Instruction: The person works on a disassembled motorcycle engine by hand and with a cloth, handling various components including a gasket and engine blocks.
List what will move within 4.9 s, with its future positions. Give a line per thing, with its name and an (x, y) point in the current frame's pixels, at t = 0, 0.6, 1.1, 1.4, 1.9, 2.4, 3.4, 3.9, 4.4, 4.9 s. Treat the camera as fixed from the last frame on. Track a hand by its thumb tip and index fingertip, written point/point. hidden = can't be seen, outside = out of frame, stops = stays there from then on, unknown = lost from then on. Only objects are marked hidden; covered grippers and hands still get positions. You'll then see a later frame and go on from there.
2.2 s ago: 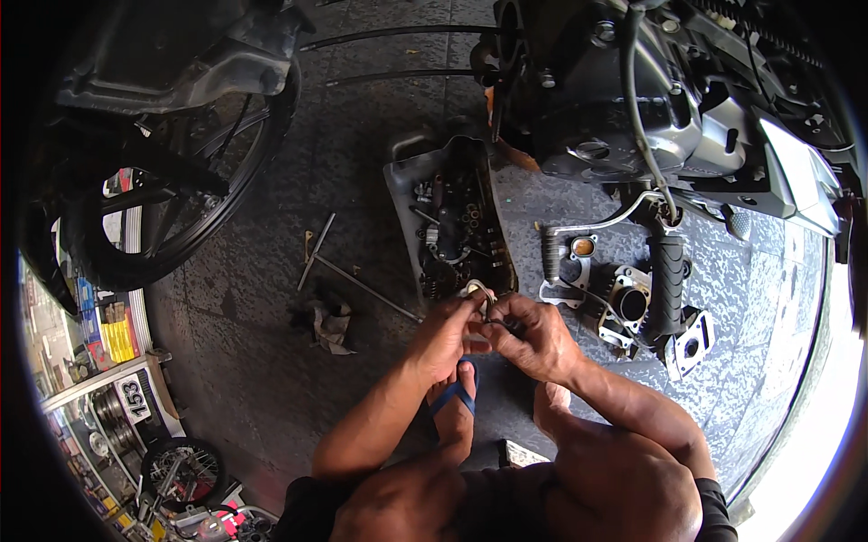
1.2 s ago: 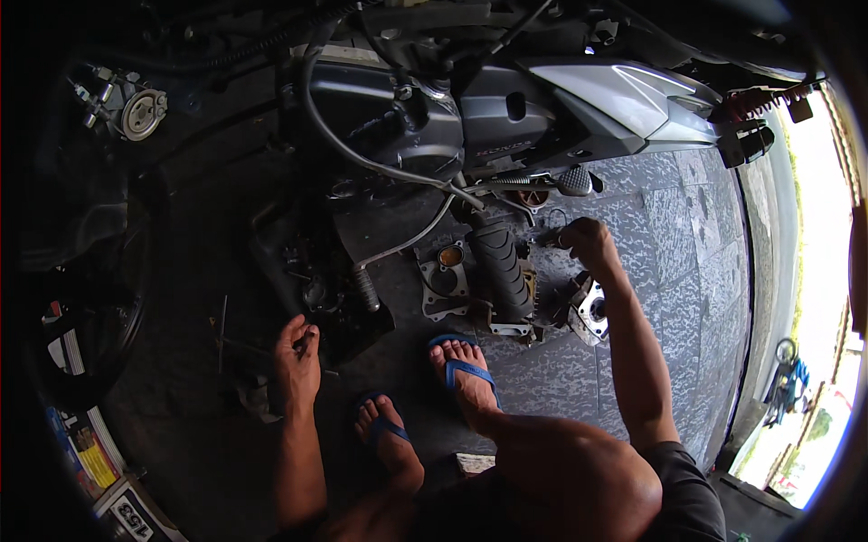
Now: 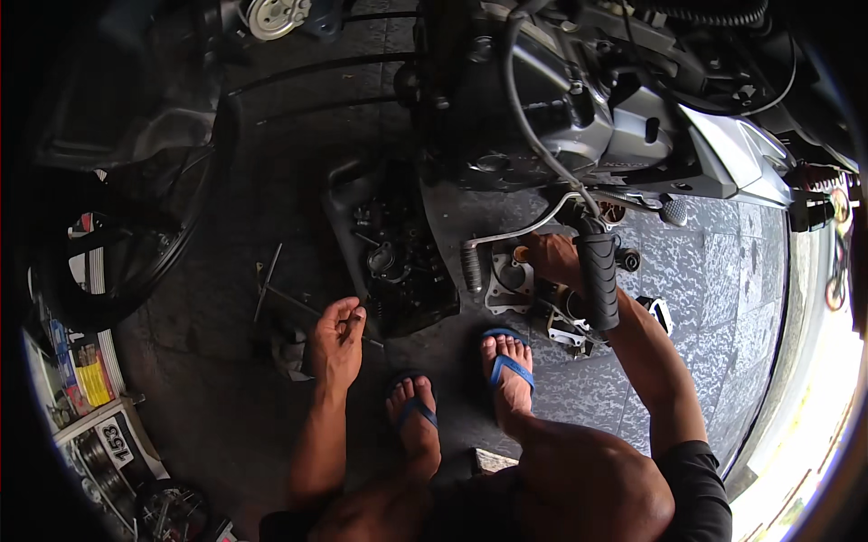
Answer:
metal valve cap with amber interior: (521, 253) (424, 307) (382, 315) (385, 318) (385, 324) (388, 330) (389, 332) (396, 343) (394, 346) (391, 347)
thin black rubber O-ring: hidden hidden (387, 315) (389, 318) (390, 323) (392, 330) (393, 331) (400, 342) stops
left hand: (362, 311)/(360, 303) (428, 308)/(434, 284) (380, 315)/(400, 298) (379, 322)/(397, 303) (389, 327)/(398, 311) (386, 330)/(402, 320) (387, 334)/(404, 319) (399, 346)/(405, 319) (389, 343)/(406, 332) (378, 337)/(405, 333)
right hand: (533, 243)/(537, 236) (433, 325)/(443, 282) (435, 313)/(437, 302) (430, 316)/(433, 303) (433, 325)/(433, 312) (435, 330)/(432, 320) (437, 333)/(438, 318) (442, 345)/(442, 328) (442, 345)/(436, 334) (436, 344)/(427, 332)

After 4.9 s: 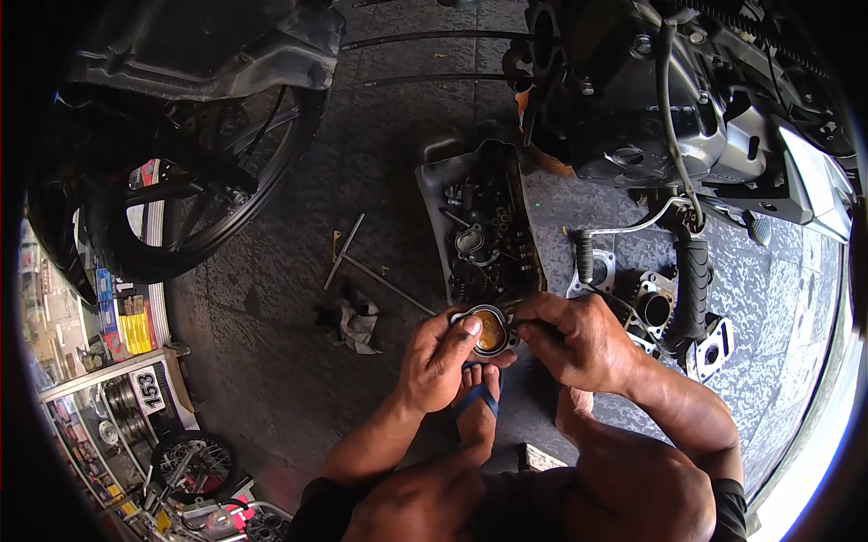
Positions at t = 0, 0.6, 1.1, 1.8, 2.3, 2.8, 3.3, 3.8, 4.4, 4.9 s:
metal valve cap with amber interior: (487, 329) (488, 327) (495, 328) (499, 330) (491, 334) (483, 321) (485, 326) (494, 336) (497, 341) (500, 344)
thin black rubber O-ring: (487, 329) (488, 327) (495, 328) (499, 329) (491, 334) (482, 321) (486, 326) (496, 336) (498, 341) (501, 344)
left hand: (470, 318)/(496, 317) (471, 317)/(498, 318) (486, 330)/(500, 308) (493, 328)/(503, 319) (472, 319)/(506, 318) (468, 318)/(493, 303) (475, 327)/(493, 302) (492, 343)/(502, 315) (483, 330)/(510, 325) (482, 329)/(511, 326)
right hand: (531, 331)/(523, 318) (528, 334)/(524, 317) (539, 331)/(531, 310) (540, 332)/(536, 319) (531, 340)/(527, 318) (549, 328)/(543, 308) (534, 335)/(530, 311) (541, 335)/(533, 321) (547, 340)/(536, 332) (544, 349)/(537, 337)

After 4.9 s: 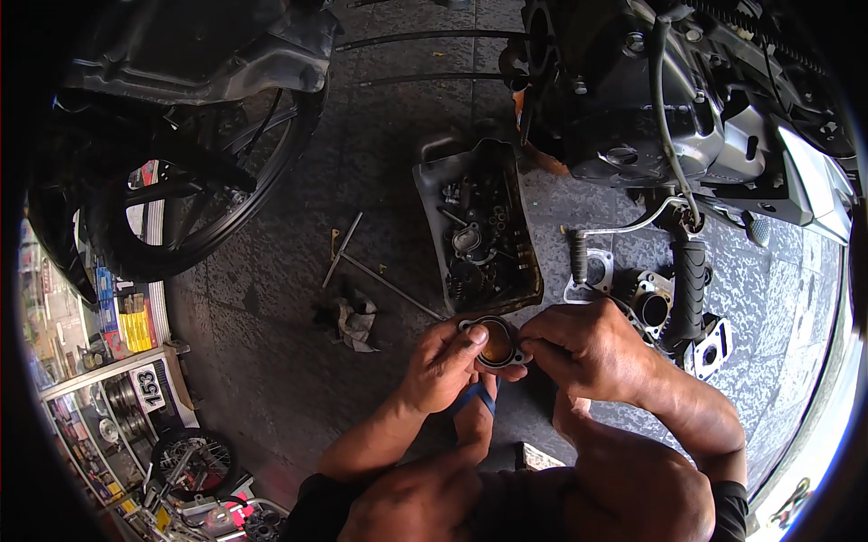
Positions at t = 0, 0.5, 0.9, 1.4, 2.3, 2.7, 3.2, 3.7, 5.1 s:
metal valve cap with amber interior: (495, 343) (492, 332) (497, 338) (502, 332) (483, 317) (452, 308) (470, 266) (477, 263) (477, 263)
thin black rubber O-ring: (495, 343) (492, 332) (496, 338) (502, 332) (479, 319) (553, 300) hidden hidden hidden
left hand: (477, 328)/(505, 325) (483, 330)/(501, 312) (489, 340)/(504, 315) (492, 330)/(506, 317) (456, 300)/(493, 287) (452, 277)/(473, 292) (451, 230)/(486, 251) (382, 277)/(385, 270) (484, 390)/(478, 368)
right hand: (538, 348)/(531, 337) (540, 332)/(537, 319) (546, 332)/(540, 319) (532, 338)/(541, 320) (502, 324)/(497, 332) (578, 310)/(573, 312) (699, 261)/(708, 278) (712, 276)/(715, 294) (615, 257)/(623, 247)

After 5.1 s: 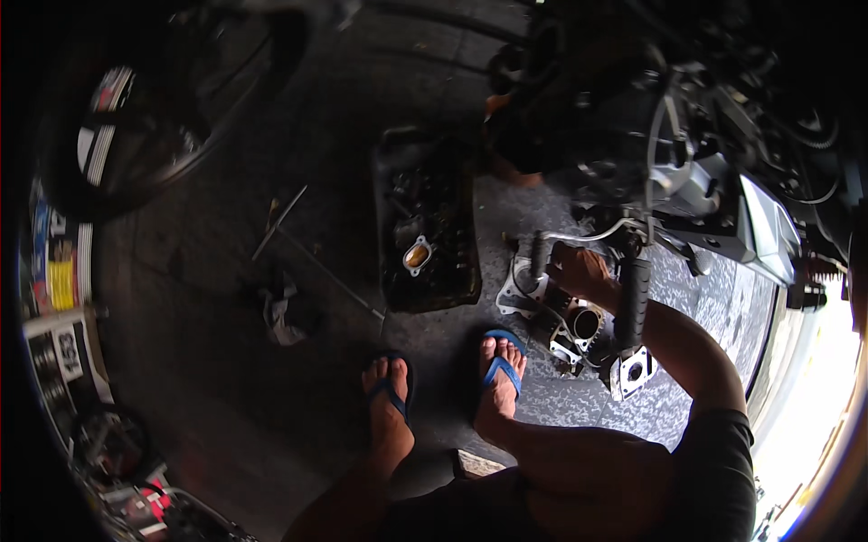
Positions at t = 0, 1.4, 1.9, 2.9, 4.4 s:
flat metal cylinder gasket: (522, 286) (522, 286) (522, 286) (502, 305) (593, 357)
left hand: (406, 387)/(403, 363) (342, 420)/(345, 423) (430, 391)/(430, 393) (430, 404)/(429, 404) (414, 409)/(415, 410)
right hand: (549, 271)/(558, 262) (517, 339)/(519, 321) (494, 309)/(491, 299) (476, 334)/(470, 320) (556, 387)/(555, 373)

